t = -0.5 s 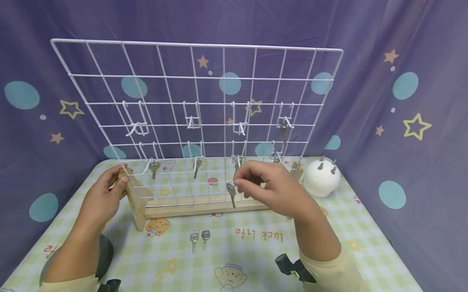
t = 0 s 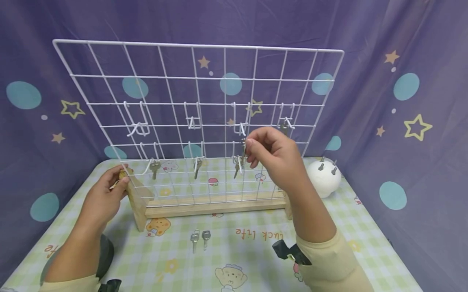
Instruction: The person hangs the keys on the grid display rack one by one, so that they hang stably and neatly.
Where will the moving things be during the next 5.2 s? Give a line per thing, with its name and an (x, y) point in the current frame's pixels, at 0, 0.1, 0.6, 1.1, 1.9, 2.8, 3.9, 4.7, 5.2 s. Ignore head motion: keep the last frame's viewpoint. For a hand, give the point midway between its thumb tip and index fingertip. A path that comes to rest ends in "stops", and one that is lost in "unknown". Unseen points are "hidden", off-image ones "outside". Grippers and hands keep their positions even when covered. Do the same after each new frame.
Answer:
silver key with ring: (244, 148) (245, 150) (241, 141) (242, 140) (240, 136) stops
right hand: (243, 144) (244, 140) (241, 135) (239, 130) (243, 140) (203, 213) (200, 236) (203, 233) (203, 222)

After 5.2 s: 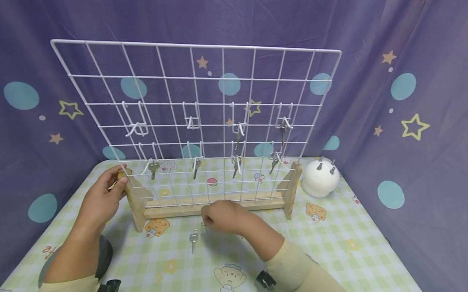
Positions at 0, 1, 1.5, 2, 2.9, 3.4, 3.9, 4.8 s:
silver key with ring: (205, 228) (192, 194) (194, 166) (191, 144) (191, 134) stops
right hand: (202, 222) (190, 187) (191, 156) (188, 134) (188, 126) (190, 133) (191, 156) (186, 225)

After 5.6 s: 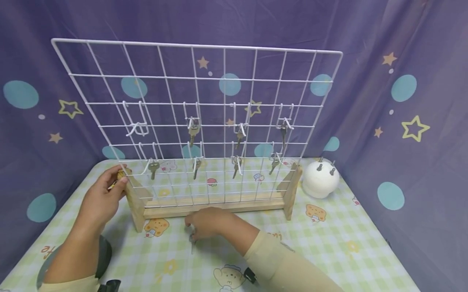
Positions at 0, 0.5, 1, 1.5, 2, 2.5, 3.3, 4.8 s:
silver key with ring: (192, 240) (193, 241) (192, 239) (181, 222) (165, 218) (147, 197) (126, 150) (134, 139)
right hand: (183, 236) (189, 239) (188, 229) (172, 219) (157, 210) (140, 186) (125, 142) (133, 130)

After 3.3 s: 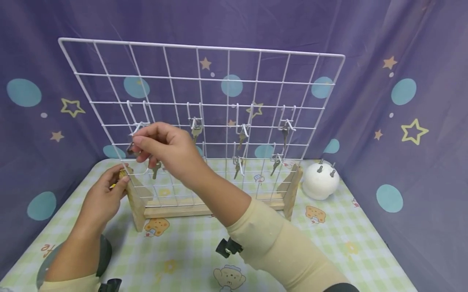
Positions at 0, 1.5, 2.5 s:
silver key with ring: (132, 149) (138, 139) (147, 136)
right hand: (129, 141) (136, 130) (159, 172)

